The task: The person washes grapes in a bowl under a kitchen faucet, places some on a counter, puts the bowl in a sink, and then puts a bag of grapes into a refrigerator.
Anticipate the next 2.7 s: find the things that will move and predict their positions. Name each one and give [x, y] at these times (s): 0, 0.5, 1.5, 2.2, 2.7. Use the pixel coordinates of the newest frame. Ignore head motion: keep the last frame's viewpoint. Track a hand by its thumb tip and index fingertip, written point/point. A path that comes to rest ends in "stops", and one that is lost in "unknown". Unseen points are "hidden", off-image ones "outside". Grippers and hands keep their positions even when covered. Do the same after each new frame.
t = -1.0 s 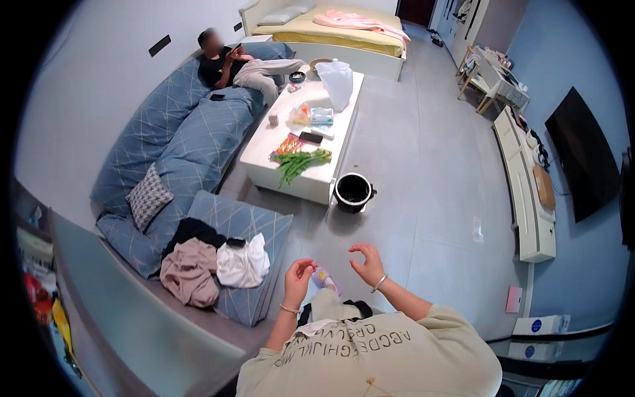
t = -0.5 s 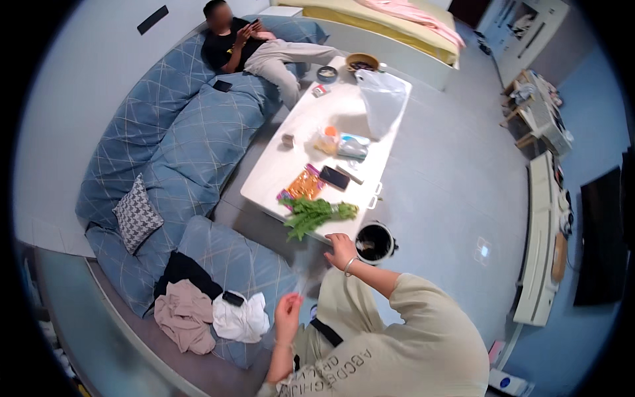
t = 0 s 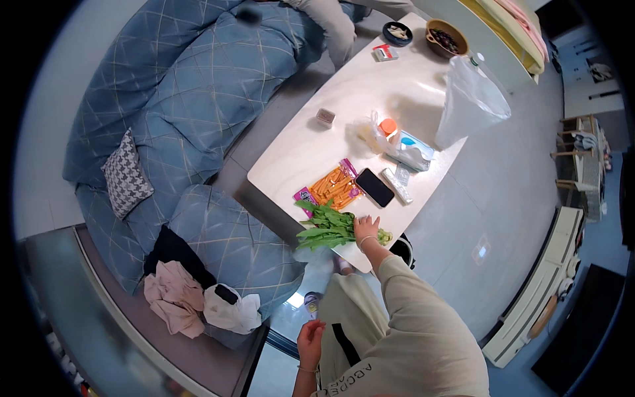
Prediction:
bunch of leafy green lettuce: [339, 227] [281, 280] outside outside outside
left hand: [320, 329]/[319, 322] [311, 343]/[295, 334] outside outside outside
right hand: [359, 228]/[358, 218] [317, 305]/[312, 276] outside outside outside

